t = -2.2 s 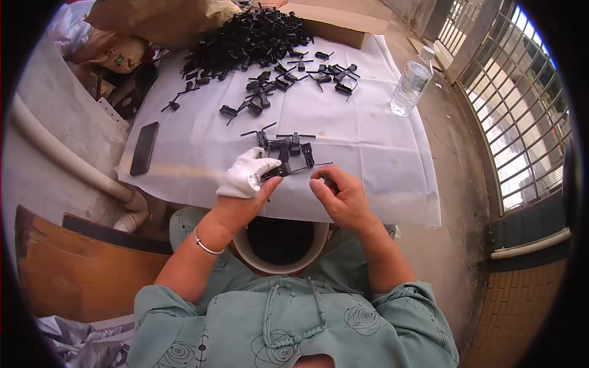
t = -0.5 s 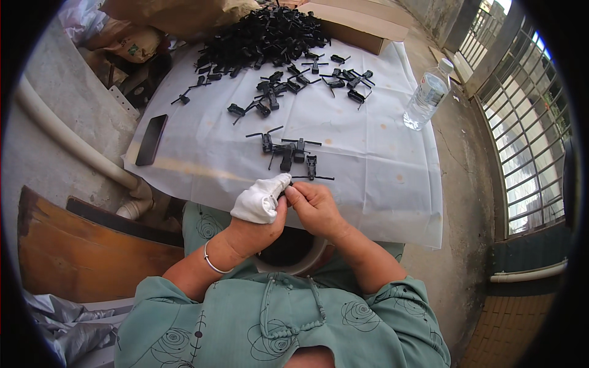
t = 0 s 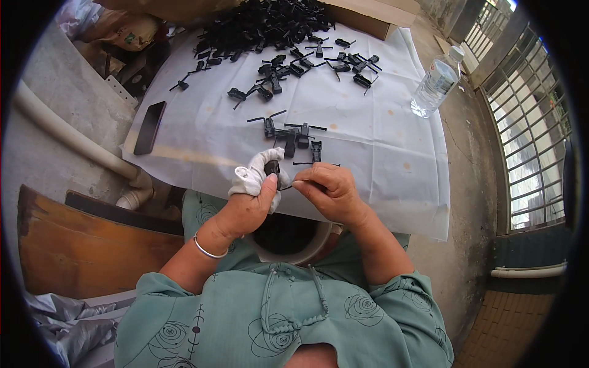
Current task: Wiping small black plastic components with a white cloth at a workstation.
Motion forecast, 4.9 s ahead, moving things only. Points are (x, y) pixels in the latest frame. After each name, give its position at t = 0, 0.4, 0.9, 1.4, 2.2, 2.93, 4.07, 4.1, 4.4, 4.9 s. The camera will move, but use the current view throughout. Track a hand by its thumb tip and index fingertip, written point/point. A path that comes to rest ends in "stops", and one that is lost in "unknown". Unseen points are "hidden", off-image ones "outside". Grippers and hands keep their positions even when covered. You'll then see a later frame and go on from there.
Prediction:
black plastic component: (271, 168) (279, 179) hidden hidden hidden hidden hidden hidden hidden hidden
black plastic component: (316, 151) (316, 151) (316, 151) (300, 169) (292, 180) (280, 178) hidden hidden hidden hidden
black plastic component: (291, 144) (291, 144) (291, 144) (291, 144) (291, 144) (291, 144) (275, 159) (276, 162) (282, 171) (277, 171)
small dark trimming knife: (311, 185) (316, 181) (322, 177) hidden hidden (308, 179) (295, 182) (290, 184) (302, 168) (301, 172)
left hand: (277, 178)/(282, 159) (283, 191)/(292, 173) (292, 203)/(293, 181) (296, 178)/(299, 164) (293, 188)/(294, 167) (282, 190)/(291, 175) (275, 165)/(270, 147) (275, 166)/(272, 149) (281, 185)/(284, 164) (281, 179)/(276, 155)
right hand: (295, 186)/(296, 180) (296, 184)/(298, 185) (316, 184)/(322, 185) (303, 182)/(311, 183) (296, 179)/(298, 189) (289, 180)/(294, 185) (284, 177)/(295, 181) (282, 180)/(294, 182) (290, 167)/(298, 172) (289, 172)/(289, 177)

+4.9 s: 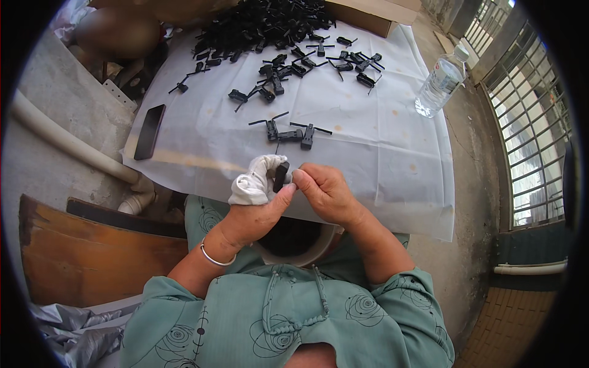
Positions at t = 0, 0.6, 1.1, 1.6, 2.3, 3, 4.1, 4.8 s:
black plastic component: (307, 138) (307, 138) (307, 138) (307, 138) (288, 184) (278, 180) (261, 184) hidden
black plastic component: (291, 136) (291, 136) (291, 136) (291, 136) (291, 136) (291, 136) (291, 136) (270, 176)
left hand: (284, 182)/(279, 159) (280, 190)/(288, 171) (277, 191)/(283, 175) (286, 202)/(290, 185) (285, 193)/(291, 174) (284, 187)/(280, 165) (267, 194)/(270, 174) (259, 169)/(271, 165)
right hand: (292, 175)/(293, 180) (286, 184)/(292, 182) (283, 184)/(288, 188) (321, 141)/(329, 140) (290, 171)/(301, 173) (285, 179)/(287, 188) (269, 187)/(276, 192) (288, 177)/(282, 160)

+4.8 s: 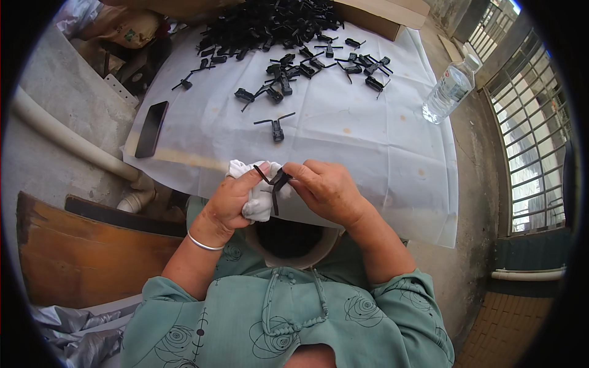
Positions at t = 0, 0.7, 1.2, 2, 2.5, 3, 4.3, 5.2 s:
black plastic component: (281, 179) (281, 179) (260, 163) (268, 180) hidden hidden hidden hidden
black plastic component: (277, 131) (277, 131) (277, 131) (277, 131) (281, 132) (287, 185) (268, 168) (278, 176)
left hand: (268, 172)/(281, 168) (284, 184)/(283, 167) (267, 171)/(268, 153) (270, 191)/(276, 174) (262, 198)/(270, 184) (281, 192)/(287, 169) (270, 174)/(269, 152) (279, 185)/(285, 166)
right hand: (297, 180)/(292, 163) (286, 181)/(292, 190) (290, 191)/(288, 183) (272, 184)/(277, 191) (280, 145)/(292, 136) (291, 193)/(296, 179) (289, 186)/(292, 184) (285, 181)/(291, 188)

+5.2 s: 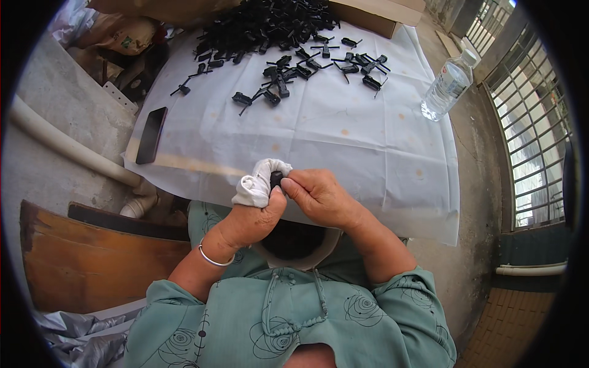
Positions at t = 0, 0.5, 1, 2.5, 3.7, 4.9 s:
black plastic component: (271, 97) (271, 97) (305, 134) (285, 146) (313, 169) (283, 158)
small dark trimming knife: hidden hidden hidden hidden (310, 200) (313, 181)
left hand: (278, 189)/(284, 169) (258, 139)/(239, 103) (320, 104)/(316, 92) (282, 150)/(289, 135) (300, 177)/(305, 159) (287, 167)/(285, 148)
right hand: (284, 184)/(291, 191) (305, 167)/(318, 178) (331, 154)/(339, 164) (296, 180)/(299, 168) (293, 195)/(297, 185) (305, 179)/(307, 177)

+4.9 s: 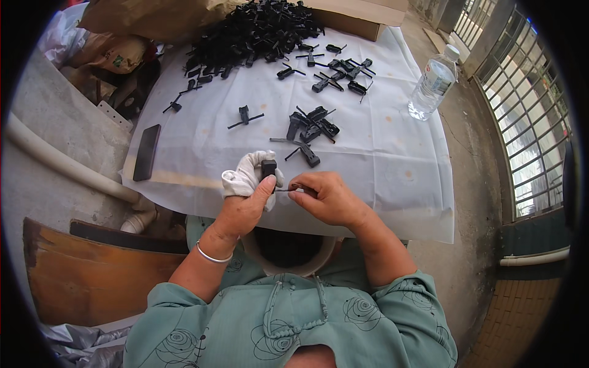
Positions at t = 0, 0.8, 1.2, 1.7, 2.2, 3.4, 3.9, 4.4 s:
black plastic component: (269, 169) (281, 186) hidden hidden hidden hidden hidden hidden
black plastic component: (309, 155) (309, 155) (310, 153) (290, 173) (281, 181) (277, 191) hidden hidden
black plastic component: (294, 127) (294, 127) (294, 127) (294, 127) (294, 127) (294, 127) (278, 143) (289, 179)
small dark trimming knife: (302, 190) hidden hidden hidden hidden hidden hidden (305, 172)
left hand: (274, 177)/(272, 159) (285, 196)/(288, 180) (275, 195)/(281, 179) (283, 177)/(287, 167) (284, 186)/(284, 172) (274, 198)/(277, 179) (257, 169)/(265, 166) (283, 179)/(283, 163)
right hand: (294, 188)/(296, 186) (284, 189)/(296, 194) (311, 158)/(319, 154) (291, 186)/(293, 175) (289, 178)/(294, 188) (283, 191)/(293, 197) (298, 165)/(299, 159) (288, 174)/(297, 174)

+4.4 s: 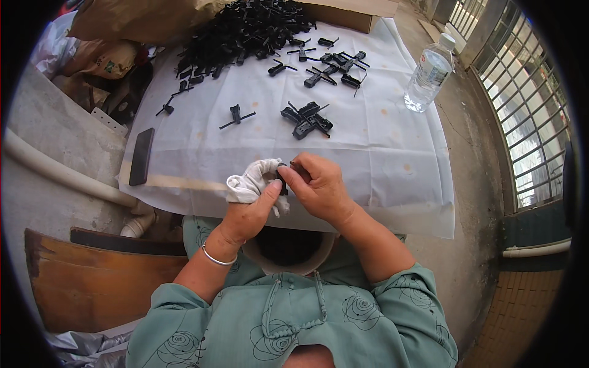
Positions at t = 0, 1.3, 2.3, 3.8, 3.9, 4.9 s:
black plastic component: (282, 178) (267, 178) hidden hidden hidden hidden
black plastic component: (322, 122) (322, 122) (312, 134) (265, 169) (262, 167) (274, 199)
small dark trimming knife: (299, 170) (296, 177) hidden (299, 187) (301, 184) hidden
left hand: (276, 178)/(276, 162) (272, 187)/(279, 170) (263, 177)/(270, 160) (272, 178)/(269, 155) (270, 176)/(268, 155) (275, 201)/(277, 181)
right hand: (281, 174)/(291, 173) (282, 181)/(287, 181) (316, 147)/(324, 132) (291, 181)/(291, 181) (290, 182)/(291, 180) (307, 153)/(316, 156)

